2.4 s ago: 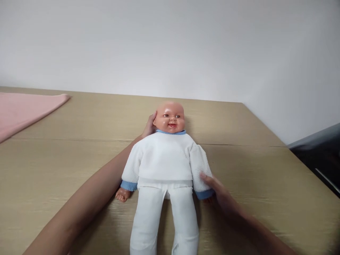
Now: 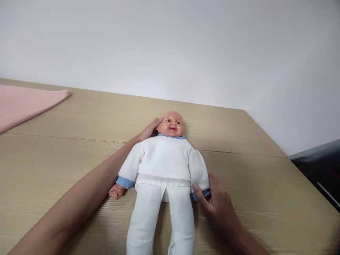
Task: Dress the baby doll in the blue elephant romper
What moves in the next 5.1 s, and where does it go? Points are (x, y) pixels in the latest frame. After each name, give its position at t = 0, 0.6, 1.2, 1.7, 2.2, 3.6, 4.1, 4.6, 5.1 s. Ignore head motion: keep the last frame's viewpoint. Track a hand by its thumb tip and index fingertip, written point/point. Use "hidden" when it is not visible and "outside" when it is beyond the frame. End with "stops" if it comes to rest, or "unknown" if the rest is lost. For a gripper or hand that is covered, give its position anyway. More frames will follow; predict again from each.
left hand: (164, 116)/(174, 122) (164, 116)/(176, 125) (164, 116)/(175, 124) (164, 117)/(174, 124) (164, 117)/(174, 124) (142, 128)/(147, 128) unknown
right hand: (195, 182)/(198, 181) (195, 182)/(197, 179) (193, 186)/(197, 179) (194, 184)/(198, 181) (194, 184)/(197, 179) (203, 179)/(209, 164) unknown

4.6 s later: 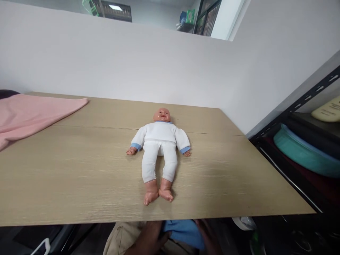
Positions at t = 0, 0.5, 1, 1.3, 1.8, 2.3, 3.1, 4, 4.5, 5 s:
blue elephant romper: (182, 232) (179, 241) outside outside (164, 185) (163, 172) (161, 171) (160, 169) (157, 179) (154, 185)
left hand: (171, 236)/(172, 209) (160, 253)/(165, 239) outside outside/(181, 222) (163, 162)/(162, 145) (159, 157)/(158, 152) (144, 178)/(154, 173) (144, 168)/(147, 181) (155, 184)/(155, 175) (156, 193)/(153, 168)
right hand: (196, 216)/(192, 216) (193, 212)/(193, 212) outside (191, 248)/(202, 245) (184, 168)/(182, 167) (163, 163)/(162, 158) (161, 162)/(150, 160) (167, 183)/(157, 183) (157, 171)/(150, 167) (157, 180)/(154, 177)

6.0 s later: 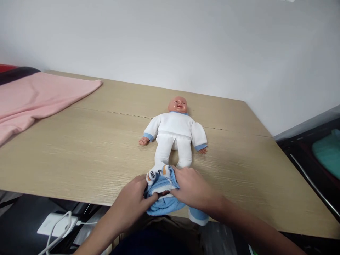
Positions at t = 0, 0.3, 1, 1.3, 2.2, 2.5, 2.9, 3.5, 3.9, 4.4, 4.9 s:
blue elephant romper: (165, 190) (165, 189) (165, 188) (165, 187) (168, 167) (165, 169) (165, 169) (165, 169) (172, 169) (179, 170) (180, 173)
left hand: (159, 190)/(156, 190) (156, 191)/(157, 177) (158, 194)/(158, 170) (157, 186)/(154, 169) (154, 167)/(159, 151) (150, 169)/(155, 155) (148, 170)/(153, 154) (149, 171)/(152, 150) (154, 145)/(155, 140) (184, 154)/(179, 153) (178, 168)/(178, 162)
right hand: (172, 186)/(171, 183) (175, 187)/(167, 167) (180, 188)/(168, 166) (179, 189)/(167, 165) (172, 172)/(163, 157) (167, 179)/(160, 157) (169, 172)/(164, 161) (168, 168)/(168, 161) (187, 162)/(176, 150) (186, 172)/(189, 169) (195, 180)/(178, 162)

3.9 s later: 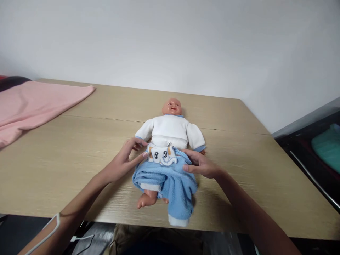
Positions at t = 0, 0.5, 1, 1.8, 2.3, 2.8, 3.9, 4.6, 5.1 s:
blue elephant romper: (167, 177) (174, 177) (176, 181) (173, 176) (172, 173) (172, 171) (180, 184) (185, 194) (183, 199)
left hand: (147, 152)/(148, 145) (179, 160)/(174, 159) (173, 176)/(174, 168) (164, 180)/(168, 172) (174, 161)/(177, 163) (163, 173)/(175, 167) (190, 179)/(183, 169) (173, 184)/(178, 176) (172, 192)/(181, 178)
right hand: (182, 169)/(171, 155) (182, 179)/(186, 175) (191, 189)/(173, 168) (196, 172)/(180, 166) (191, 177)/(177, 167) unknown

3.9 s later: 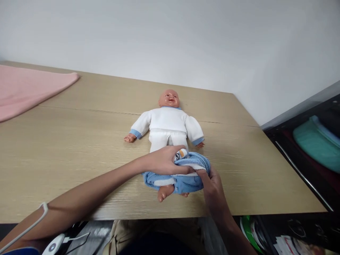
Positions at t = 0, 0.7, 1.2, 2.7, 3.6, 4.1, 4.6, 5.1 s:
blue elephant romper: (182, 176) (186, 185) (185, 190) (178, 170) (174, 165) (174, 158) (170, 150) (171, 151)
left hand: (193, 170)/(185, 161) (174, 177)/(178, 168) (173, 184)/(181, 170) (185, 172)/(180, 165) (156, 164)/(155, 163) (159, 151)/(156, 149) (155, 132)/(153, 131) (152, 139)/(151, 138)
right hand: (193, 163)/(189, 161) (193, 191)/(196, 182) (196, 196)/(196, 186) (193, 172)/(192, 161) (190, 143)/(189, 144) (187, 138)/(187, 139) (183, 128)/(185, 129) (188, 136)/(185, 138)

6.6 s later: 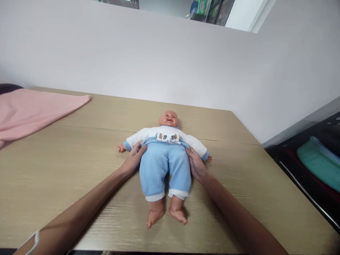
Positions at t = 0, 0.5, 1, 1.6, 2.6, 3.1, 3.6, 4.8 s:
left hand: (149, 144)/(150, 144) (151, 143)/(149, 145) (152, 140)/(150, 141) (149, 142)/(148, 143) (146, 139)/(147, 142) (144, 134)/(144, 136) (143, 135)/(143, 136) (134, 139)/(136, 139)
right hand: (185, 146)/(182, 143) (186, 146)/(181, 143) (180, 145)/(182, 147) (183, 143)/(186, 148) (184, 143)/(185, 145) (186, 139)/(187, 135) (142, 135)/(137, 137) (152, 130)/(144, 128)

